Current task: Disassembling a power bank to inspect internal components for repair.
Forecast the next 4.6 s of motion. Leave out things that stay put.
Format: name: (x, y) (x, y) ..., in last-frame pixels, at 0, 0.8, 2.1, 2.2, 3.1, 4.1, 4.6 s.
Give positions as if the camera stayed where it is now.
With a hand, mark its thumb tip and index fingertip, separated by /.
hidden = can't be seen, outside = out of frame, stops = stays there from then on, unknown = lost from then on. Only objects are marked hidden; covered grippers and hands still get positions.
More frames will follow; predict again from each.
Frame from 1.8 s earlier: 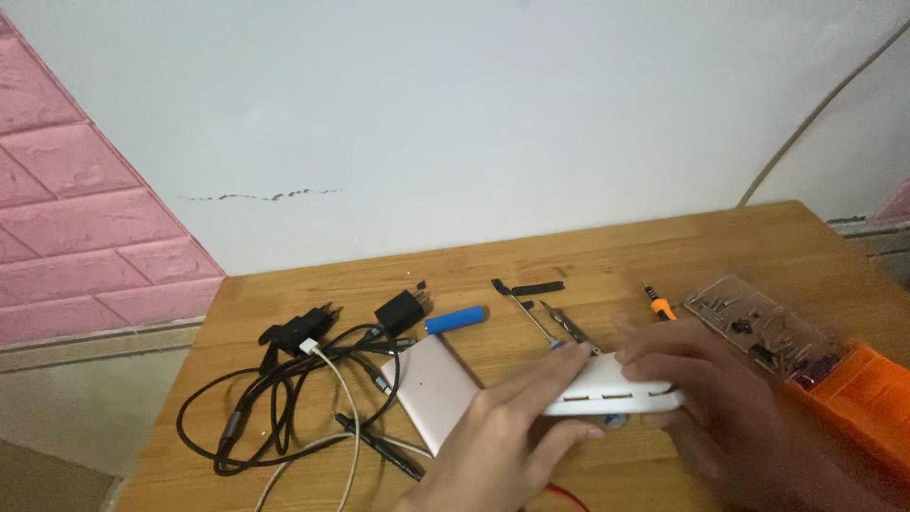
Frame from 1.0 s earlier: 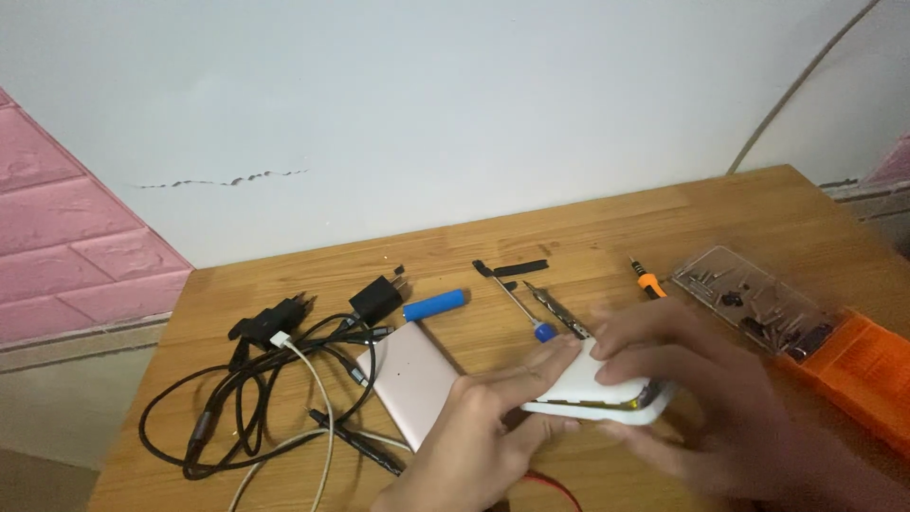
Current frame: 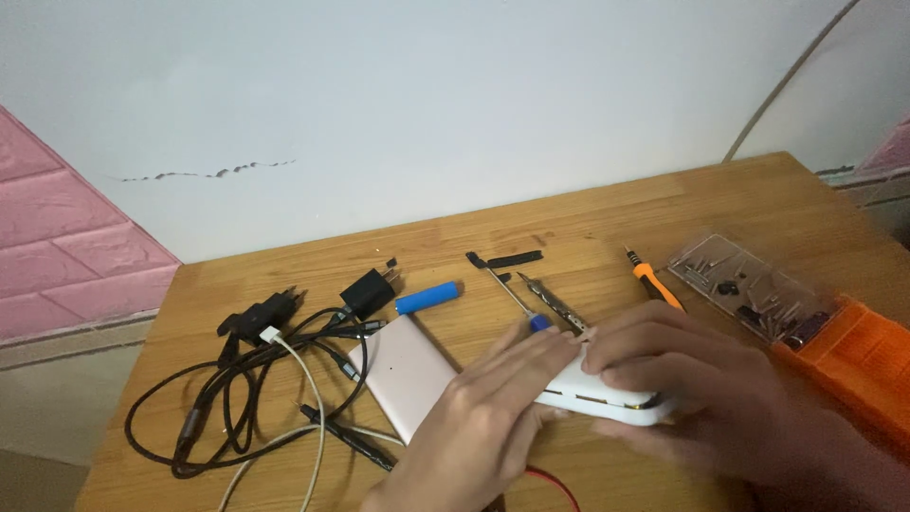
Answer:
left hand: (559, 409)/(576, 348) (540, 411)/(572, 351) (547, 423)/(565, 362) (546, 424)/(565, 363) (543, 411)/(537, 328) (553, 411)/(558, 361) (558, 415)/(584, 357)
right hand: (607, 443)/(605, 388) (604, 457)/(605, 395) (608, 459)/(605, 404) (606, 459)/(606, 402) (619, 431)/(591, 390) (607, 418)/(601, 381) (593, 447)/(590, 384)

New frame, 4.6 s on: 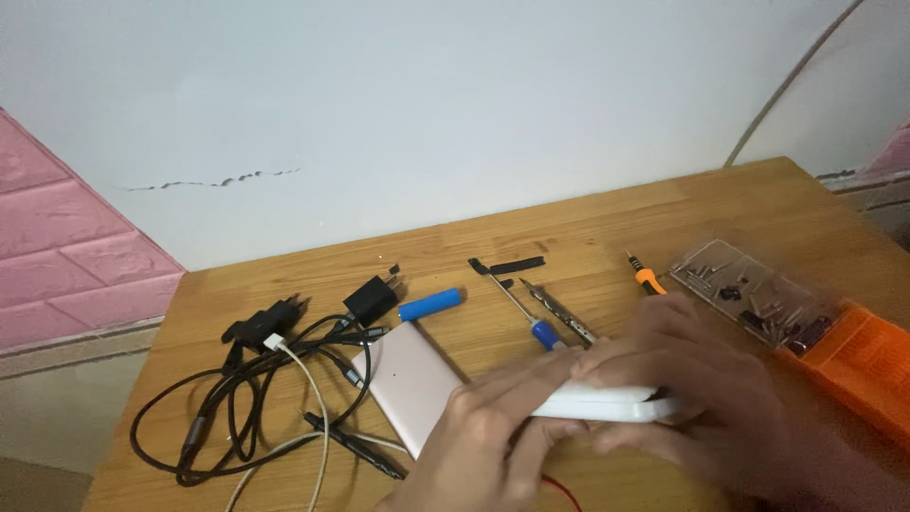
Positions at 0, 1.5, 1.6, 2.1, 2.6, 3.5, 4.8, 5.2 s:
white power bank: (591, 401) (582, 398) (582, 400) (582, 399) (580, 366) (582, 381) (510, 370) (511, 358)
left hand: (564, 419)/(588, 362) (566, 430)/(582, 358) (563, 433)/(584, 361) (573, 432)/(582, 365) (560, 394)/(554, 352) (573, 417)/(565, 340) (532, 411)/(536, 374) (375, 331)/(505, 284)
right hand: (599, 451)/(595, 388) (621, 429)/(587, 391) (620, 426)/(588, 391) (628, 429)/(584, 387) (631, 400)/(595, 313) (629, 433)/(593, 343) (607, 460)/(576, 335) (567, 426)/(560, 334)

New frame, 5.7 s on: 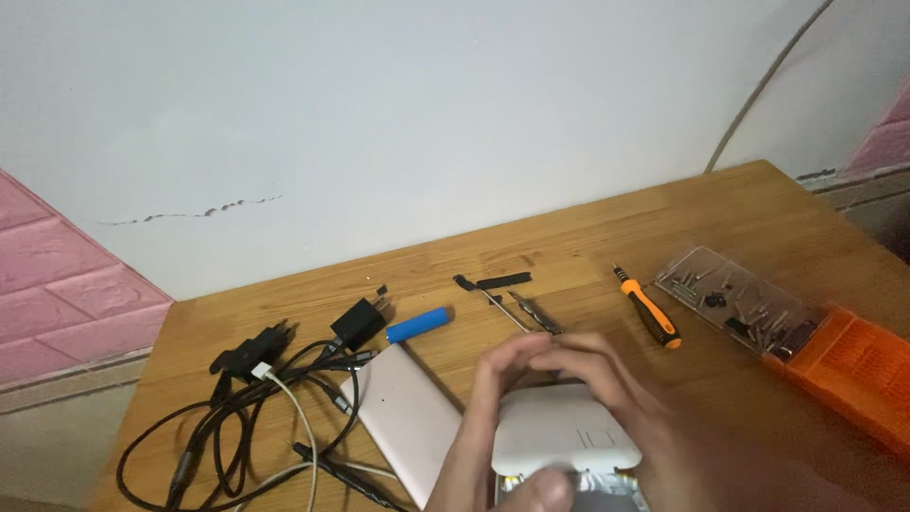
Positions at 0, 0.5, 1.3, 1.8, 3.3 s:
white power bank: (563, 441) (563, 437) (561, 430) (531, 454) (559, 424)
left hand: (557, 461)/(545, 336) (500, 395)/(511, 341) (545, 462)/(526, 360) (518, 400)/(485, 399) (556, 438)/(522, 327)
right hand: (538, 458)/(530, 370) (564, 469)/(525, 366) (596, 456)/(527, 381) (536, 472)/(537, 429) (544, 507)/(525, 348)

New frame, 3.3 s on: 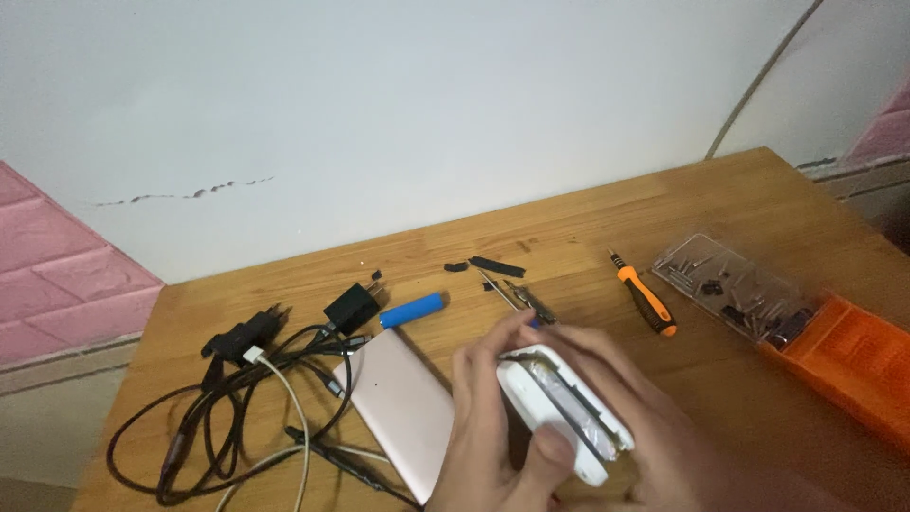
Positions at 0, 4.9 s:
white power bank: (562, 412) (513, 421)
left hand: (562, 426)/(525, 315) (572, 478)/(590, 423)
right hand: (543, 495)/(527, 336) outside

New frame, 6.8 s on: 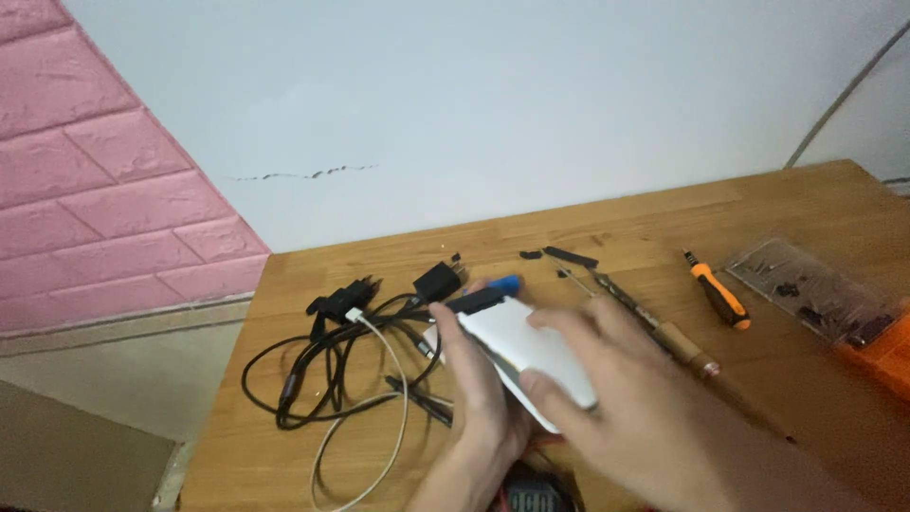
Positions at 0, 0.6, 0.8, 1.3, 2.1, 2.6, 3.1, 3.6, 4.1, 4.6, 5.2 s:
white power bank: (520, 356) (534, 356) (553, 366) (552, 359) (580, 386) (586, 381) (607, 377) (591, 364) (611, 369) (608, 381) (622, 367)
left hand: (433, 307)/(493, 275) (440, 307)/(500, 273) (451, 301)/(511, 273) (446, 303)/(496, 264) (595, 336)/(582, 311) (610, 381)/(596, 288) (628, 402)/(618, 297) (633, 386)/(592, 292) (648, 379)/(596, 281) (636, 391)/(588, 289) (639, 394)/(617, 316)
right hand: (539, 376)/(536, 320) (554, 404)/(562, 336) (575, 382)/(578, 330) (565, 401)/(575, 330) (598, 324)/(575, 275) (616, 359)/(598, 303) (632, 385)/(642, 336) (601, 409)/(622, 321) (638, 424)/(614, 312) (635, 430)/(621, 329) (645, 361)/(571, 305)

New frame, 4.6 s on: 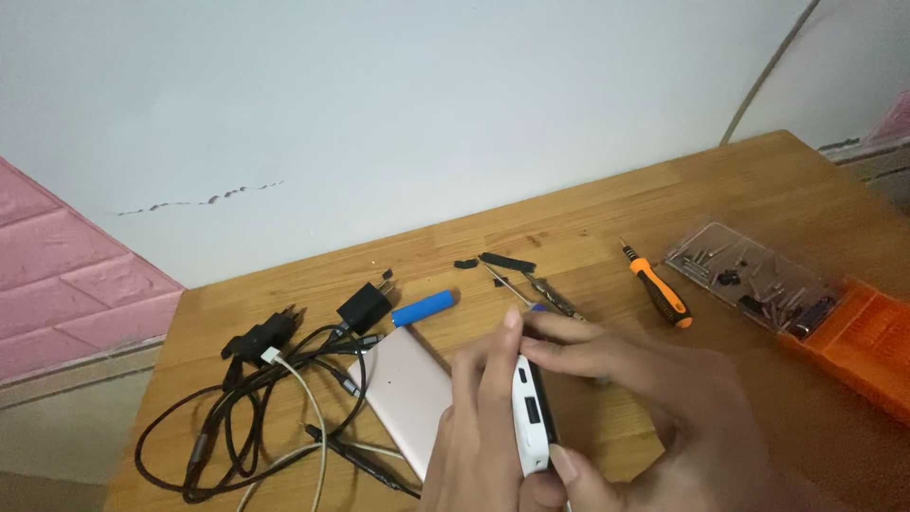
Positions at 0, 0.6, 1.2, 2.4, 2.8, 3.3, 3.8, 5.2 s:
white power bank: (533, 420) (538, 413) (546, 439) (575, 452) (540, 417) (529, 414) (538, 419) (547, 413)
left hand: (570, 422)/(508, 311) (548, 460)/(533, 349) (580, 423)/(573, 349) (621, 434)/(633, 389) (481, 399)/(542, 343) (486, 380)/(525, 343) (513, 385)/(527, 349) (536, 426)/(538, 355)
right hand: (566, 475)/(540, 362) (558, 411)/(490, 332) (581, 383)/(485, 350) (603, 409)/(576, 420) (555, 356)/(515, 335) (537, 393)/(515, 358) (573, 370)/(526, 388) (570, 429)/(526, 397)

